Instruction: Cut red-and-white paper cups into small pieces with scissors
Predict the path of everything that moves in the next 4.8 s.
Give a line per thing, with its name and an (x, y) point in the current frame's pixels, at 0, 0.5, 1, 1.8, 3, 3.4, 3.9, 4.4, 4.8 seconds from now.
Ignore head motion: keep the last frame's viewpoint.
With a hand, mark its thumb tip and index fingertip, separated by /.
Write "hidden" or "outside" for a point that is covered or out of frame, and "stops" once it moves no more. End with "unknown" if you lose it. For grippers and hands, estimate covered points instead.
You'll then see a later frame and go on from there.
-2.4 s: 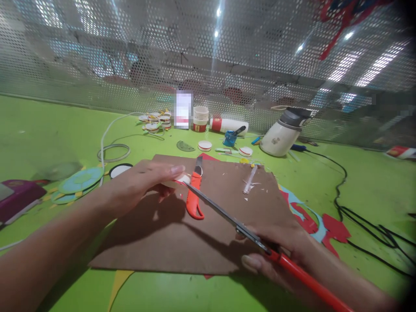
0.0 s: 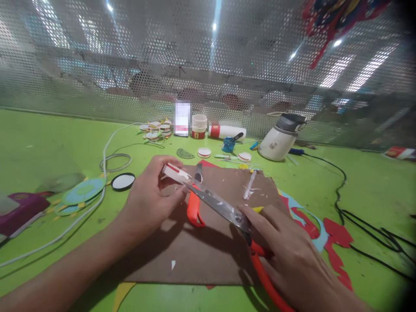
red-and-white paper cup base: (177, 174) (182, 182) (181, 186) (180, 185) (183, 189) (181, 186) (183, 180) stops
left hand: (187, 185)/(181, 168) (191, 192)/(190, 170) (191, 191)/(194, 173) (189, 190)/(187, 184) (196, 194)/(191, 188) (192, 199)/(194, 185) (196, 195)/(195, 171) (195, 191)/(189, 174) (194, 190)/(190, 174)
right hand: (261, 242)/(239, 211) (262, 240)/(240, 214) (262, 239)/(243, 221) (260, 239)/(240, 217) (267, 230)/(245, 213) (261, 236)/(239, 215) (260, 234)/(238, 213) (259, 237)/(238, 211) (265, 237)/(241, 215)

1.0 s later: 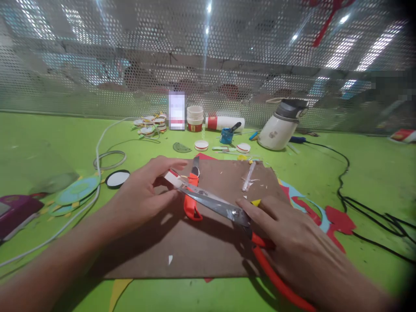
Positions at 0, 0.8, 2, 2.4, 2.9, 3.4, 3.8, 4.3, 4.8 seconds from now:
large red-handled scissors: (237, 215) (238, 213) (242, 213) (242, 210) (242, 209) (241, 209) (236, 209) stops
left hand: (185, 185)/(188, 166) (183, 185)/(181, 179) (190, 188)/(185, 182) (185, 194)/(187, 179) (189, 189)/(188, 164) (188, 186)/(182, 168) (187, 185)/(184, 168) (187, 187)/(188, 165) (190, 189)/(192, 169)
right hand: (260, 231)/(241, 213) (258, 230)/(238, 210) (265, 222)/(242, 205) (260, 227)/(237, 208) (259, 225)/(236, 205) (257, 228)/(235, 204) (263, 228)/(238, 208) stops

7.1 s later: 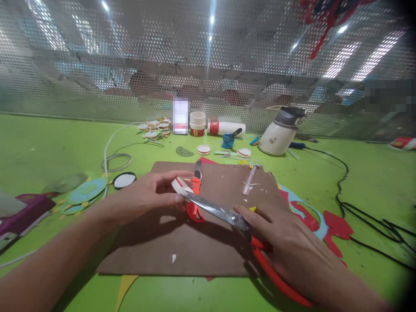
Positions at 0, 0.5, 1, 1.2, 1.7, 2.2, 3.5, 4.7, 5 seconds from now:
red-and-white paper cup base: (182, 187) (183, 198) (178, 177) (178, 176) (181, 180) (182, 184) (186, 189) stops
large red-handled scissors: (237, 221) (245, 216) (240, 220) (238, 217) (236, 213) (238, 218) stops
left hand: (191, 196)/(198, 178) (185, 204)/(201, 180) (188, 183)/(192, 172) (190, 180)/(192, 171) (194, 183)/(195, 170) (194, 192)/(197, 175) (195, 199)/(200, 182) (194, 197)/(199, 181) (192, 197)/(197, 179)
right hand: (258, 236)/(236, 218) (254, 233)/(238, 227) (257, 237)/(234, 222) (256, 235)/(234, 218) (260, 234)/(237, 211) (260, 235)/(237, 217) stops

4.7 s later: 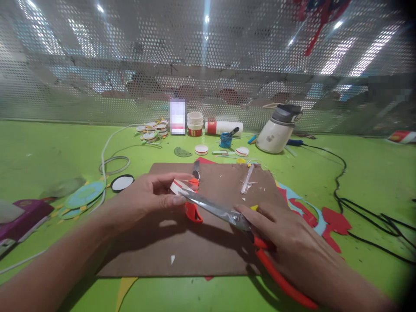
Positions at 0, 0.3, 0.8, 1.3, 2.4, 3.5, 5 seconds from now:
right hand: (261, 232)/(236, 216) (261, 234)/(235, 215) (262, 235)/(237, 215) (256, 231)/(239, 207) (262, 236)/(236, 215) (264, 234)/(237, 217) (261, 232)/(238, 223)

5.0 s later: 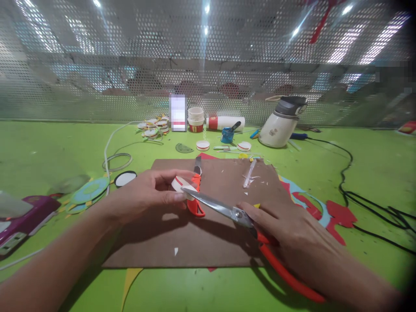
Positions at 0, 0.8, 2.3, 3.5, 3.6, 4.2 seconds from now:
red-and-white paper cup base: (183, 185) (184, 185) (179, 171) (174, 171) (174, 172) (178, 179)
large red-handled scissors: (239, 216) (238, 217) (244, 203) (240, 203) (239, 203) (237, 207)
left hand: (191, 196)/(199, 179) (196, 195)/(200, 179) (183, 175)/(189, 166) (190, 186)/(184, 160) (192, 190)/(185, 163) (203, 190)/(184, 158)
right hand: (264, 225)/(241, 216) (266, 228)/(243, 221) (262, 218)/(239, 201) (264, 224)/(241, 205) (264, 224)/(240, 204) (262, 230)/(238, 214)

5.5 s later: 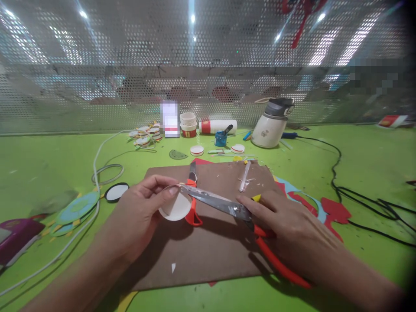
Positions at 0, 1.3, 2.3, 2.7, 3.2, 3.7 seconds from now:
left hand: (185, 184)/(178, 186) (188, 189)/(182, 190) (186, 191)/(181, 192) (187, 190)/(182, 193) (186, 191)/(182, 195) (188, 193)/(181, 200)
right hand: (261, 224)/(238, 206) (263, 219)/(239, 207) (261, 217)/(238, 205) (260, 220)/(240, 206) (258, 223)/(242, 211) (255, 230)/(246, 219)

